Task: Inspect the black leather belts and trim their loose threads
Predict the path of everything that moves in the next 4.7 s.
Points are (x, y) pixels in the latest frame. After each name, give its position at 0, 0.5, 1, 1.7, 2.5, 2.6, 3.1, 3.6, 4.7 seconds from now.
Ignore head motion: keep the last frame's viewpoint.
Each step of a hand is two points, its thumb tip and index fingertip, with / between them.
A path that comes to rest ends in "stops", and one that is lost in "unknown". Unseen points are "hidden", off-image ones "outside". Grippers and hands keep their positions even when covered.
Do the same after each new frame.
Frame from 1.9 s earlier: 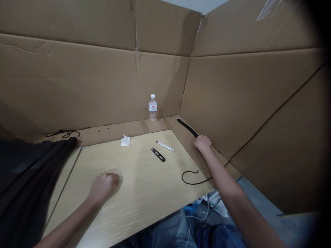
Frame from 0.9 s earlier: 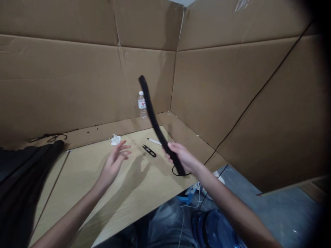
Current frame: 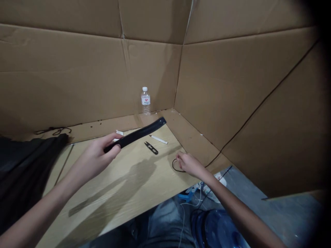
black curved belt strip: (116, 144) (105, 165) (97, 174) (99, 175) (94, 171) (99, 173) (76, 191) (97, 182) (105, 190)
long black cord: (230, 140) (198, 144) (183, 159) (178, 164) (179, 169) (182, 169) (182, 152) (190, 176) (187, 165)
left hand: (120, 146)/(122, 141) (116, 164)/(123, 154) (118, 173)/(116, 167) (117, 171)/(113, 170) (108, 170)/(108, 169) (110, 175)/(108, 177) (113, 183)/(111, 186) (114, 179)/(111, 179) (110, 191)/(107, 198)
right hand: (178, 160)/(178, 162) (140, 173)/(141, 172) (126, 165)/(124, 165) (126, 166)/(125, 166) (128, 177)/(129, 185) (131, 179)/(139, 189) (120, 168)/(140, 165) (132, 155)/(144, 162) (149, 168)/(153, 171)

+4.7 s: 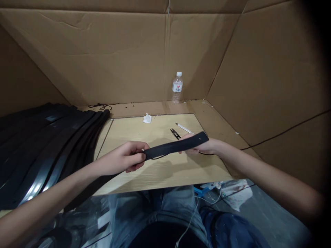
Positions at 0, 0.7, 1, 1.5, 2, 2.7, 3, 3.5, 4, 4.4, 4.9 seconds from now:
black curved belt strip: (144, 156) (139, 164) (139, 165) (136, 154) (138, 169) (143, 144) (146, 150) (142, 171) (133, 154) (150, 142) (156, 147)
long black cord: (246, 148) (232, 147) (228, 138) (226, 161) (234, 135) (233, 150) (233, 146) (238, 132) (264, 151) (235, 142) (240, 132)
left hand: (148, 157)/(145, 162) (146, 159)/(148, 159) (150, 157)/(147, 162) (147, 153)/(142, 160) (152, 168)/(148, 170) (154, 141)/(147, 147) (154, 149)/(149, 156) (154, 177)/(156, 180) (144, 152)/(149, 152) (156, 143)/(157, 142) (159, 148)/(153, 143)
right hand: (179, 149)/(181, 153) (166, 131)/(172, 142) (166, 133)/(171, 144) (166, 172)/(174, 182) (157, 147)/(168, 151) (157, 152)/(163, 165) (158, 153)/(163, 163) (164, 169)/(171, 172) (158, 147)/(160, 156) (158, 142)/(161, 155) (162, 154)/(166, 165)

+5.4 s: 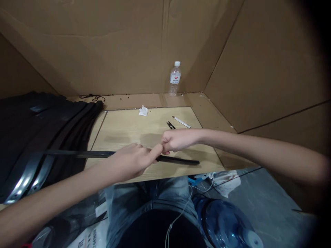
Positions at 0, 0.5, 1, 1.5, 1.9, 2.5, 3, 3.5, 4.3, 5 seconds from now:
black curved belt strip: (140, 156) (148, 133) (152, 152) (135, 153) (149, 133) (149, 129) (152, 163) (133, 153) (146, 128) (150, 157)
long black cord: (248, 130) (238, 128) (239, 117) (244, 131) (235, 128) (235, 130) (236, 116) (241, 130) (236, 130) (250, 97)
left hand: (151, 158)/(156, 154) (153, 136)/(153, 127) (154, 153)/(158, 134) (149, 152)/(160, 128) (153, 135)/(157, 122) (151, 134)/(151, 125) (156, 163)/(162, 142) (151, 151)/(159, 132) (150, 131)/(152, 119) (156, 159)/(159, 153)
right hand: (164, 152)/(169, 154) (158, 135)/(161, 149) (160, 155)/(168, 162) (164, 147)/(166, 151) (158, 135)/(162, 149) (160, 143)/(166, 158) (161, 161)/(170, 164) (162, 145)/(163, 148) (164, 141)/(178, 153) (163, 146)/(177, 142)

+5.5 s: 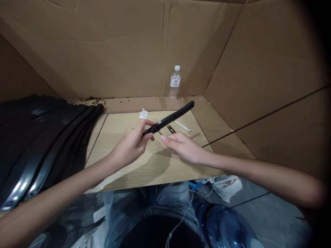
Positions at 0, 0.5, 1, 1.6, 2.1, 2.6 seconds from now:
black curved belt strip: (149, 132) (155, 150) (150, 157) (145, 128) (158, 162) (154, 158)
long black cord: (243, 127) (251, 112) (250, 110) (242, 125) (253, 101) (252, 109)
left hand: (152, 135)/(153, 127) (155, 152)/(157, 136) (157, 159)/(161, 153) (151, 128)/(149, 115) (163, 163)/(168, 135) (160, 159)/(163, 160)
right hand: (160, 136)/(175, 148) (165, 153)/(177, 155) (160, 150)/(174, 151) (164, 139)/(177, 152) (168, 155)/(183, 155) (166, 153)/(178, 157)

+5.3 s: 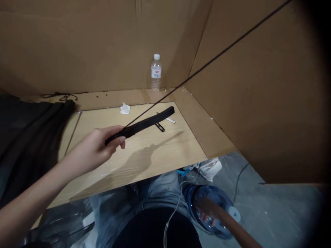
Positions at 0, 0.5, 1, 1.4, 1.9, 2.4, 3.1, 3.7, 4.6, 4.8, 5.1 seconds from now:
black curved belt strip: (119, 136) (111, 137) (67, 119) (108, 156) (109, 132) (104, 117) (120, 127) (123, 150) (120, 134) (119, 133) (127, 127)
long black cord: (207, 65) (214, 64) (191, 113) (201, 109) (206, 106) (206, 108) (209, 111) (212, 98) (213, 109) (214, 111) (214, 113)
left hand: (126, 140)/(123, 145) (111, 140)/(117, 134) (78, 116)/(86, 109) (107, 154)/(119, 121) (113, 134)/(119, 133) (109, 115)/(115, 99) (125, 130)/(131, 117) (128, 153)/(138, 124) (126, 133)/(129, 132) (130, 132)/(127, 128) (131, 130)/(119, 132)

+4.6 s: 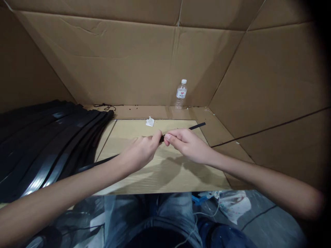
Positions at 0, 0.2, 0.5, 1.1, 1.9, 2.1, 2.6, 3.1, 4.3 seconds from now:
black curved belt strip: (150, 143) (149, 143) (156, 138) (161, 142) (158, 139) (159, 142) (166, 174) (148, 141) (149, 139)
long black cord: (243, 137) (245, 138) (245, 140) (245, 135) (243, 138) (243, 134) (245, 123) (244, 144) (237, 131)
left hand: (155, 144)/(157, 143) (158, 143)/(155, 140) (159, 141)/(149, 141) (165, 139)/(165, 148) (160, 141)/(154, 149) (162, 142)/(159, 151) (168, 173)/(155, 181) (158, 141)/(150, 142) (149, 132)/(150, 149)
right hand: (165, 137)/(167, 148) (166, 146)/(166, 155) (169, 148)/(169, 157) (172, 148)/(170, 153) (169, 150)/(174, 160) (168, 150)/(172, 160) (172, 158)/(188, 151) (164, 148)/(166, 161) (159, 146)/(170, 157)

